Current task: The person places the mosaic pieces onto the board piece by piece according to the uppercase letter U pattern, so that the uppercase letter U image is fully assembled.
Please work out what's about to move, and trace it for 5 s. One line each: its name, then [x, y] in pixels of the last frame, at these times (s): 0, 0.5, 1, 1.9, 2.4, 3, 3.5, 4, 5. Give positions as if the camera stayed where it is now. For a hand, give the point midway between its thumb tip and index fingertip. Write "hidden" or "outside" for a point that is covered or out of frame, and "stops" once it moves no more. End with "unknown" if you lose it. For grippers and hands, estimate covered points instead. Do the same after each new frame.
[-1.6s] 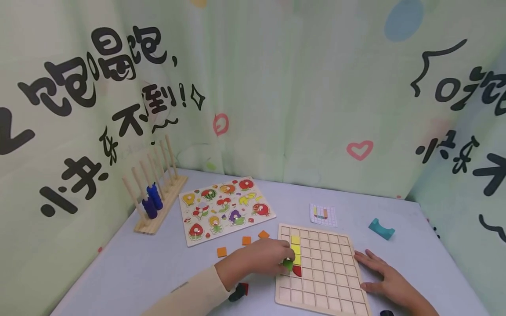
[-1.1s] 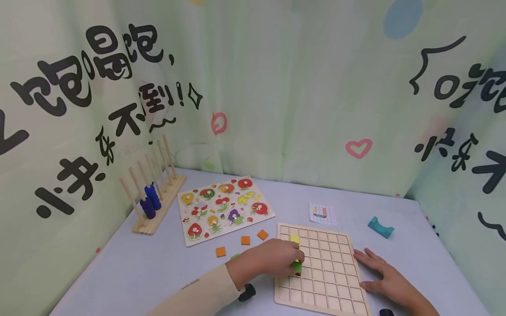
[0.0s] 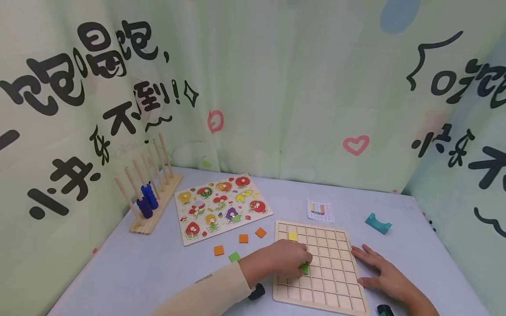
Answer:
green square tile: [234, 257] [234, 257] [234, 257] [234, 257] [234, 257] [234, 257] [234, 257] [237, 256] [246, 256]
left hand: [311, 267] [313, 269] [313, 268] [294, 264] [275, 260] [254, 260] [245, 258] [247, 258] [256, 257]

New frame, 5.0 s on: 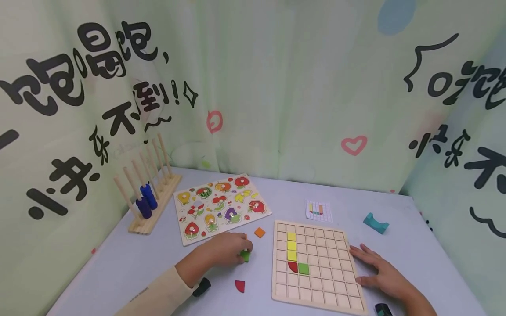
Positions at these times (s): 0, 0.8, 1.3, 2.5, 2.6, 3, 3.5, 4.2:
green square tile: [245, 255] [265, 252] [279, 253] [303, 261] [304, 261] [308, 266] [314, 268] [315, 269]
left hand: [255, 256] [274, 252] [287, 253] [311, 261] [311, 261] [317, 265] [322, 268] [323, 270]

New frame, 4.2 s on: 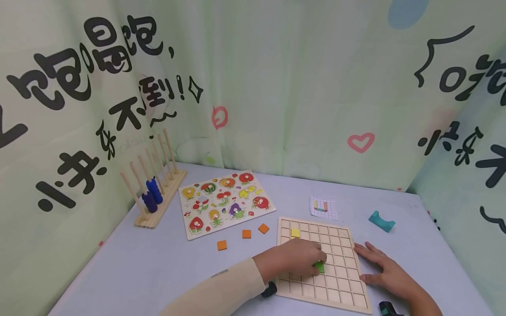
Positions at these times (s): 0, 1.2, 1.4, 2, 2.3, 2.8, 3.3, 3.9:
red quarter-circle tile: [244, 282] [244, 282] [244, 282] [244, 282] [244, 282] [244, 282] [245, 280] [249, 271]
left hand: [327, 267] [324, 267] [320, 267] [289, 261] [275, 267] [260, 275] [254, 278] [256, 273]

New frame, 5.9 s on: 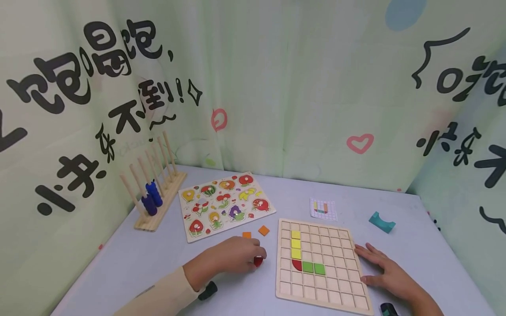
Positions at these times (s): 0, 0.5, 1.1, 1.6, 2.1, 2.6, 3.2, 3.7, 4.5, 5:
red quarter-circle tile: [258, 261] [275, 259] [295, 260] [309, 263] [318, 266] [326, 269] [331, 269] stops
left hand: [268, 263] [284, 261] [303, 262] [317, 265] [327, 268] [334, 271] stops

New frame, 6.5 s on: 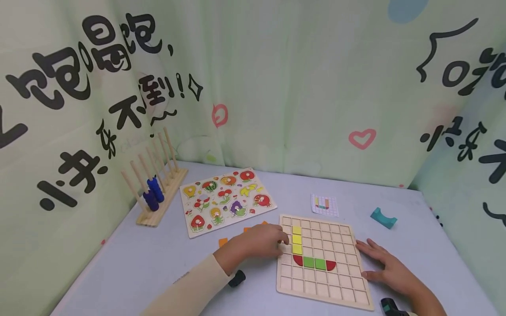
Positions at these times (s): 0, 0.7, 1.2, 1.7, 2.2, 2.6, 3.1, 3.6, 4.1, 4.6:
orange square tile: [223, 242] hidden hidden [224, 243] [224, 243] [224, 242] [230, 240] [242, 239] [259, 234] [271, 235]
left hand: [290, 248] [258, 241] [241, 241] [234, 243] [234, 244] [235, 244] [241, 241] [253, 240] [268, 235] [279, 236]

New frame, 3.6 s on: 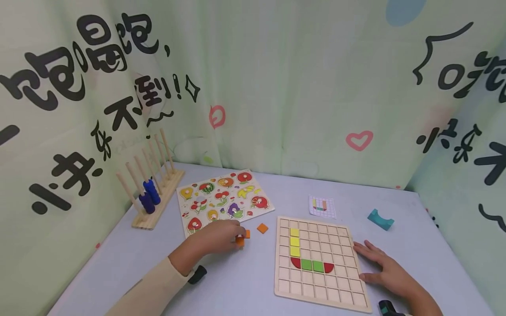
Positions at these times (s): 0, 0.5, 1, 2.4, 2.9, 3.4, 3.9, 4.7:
orange square tile: [240, 241] [256, 236] [269, 237] [301, 246] [311, 250] [321, 254] [326, 257] [328, 258]
left hand: [250, 242] [266, 237] [276, 238] [309, 246] [320, 250] [328, 256] [333, 258] [335, 257]

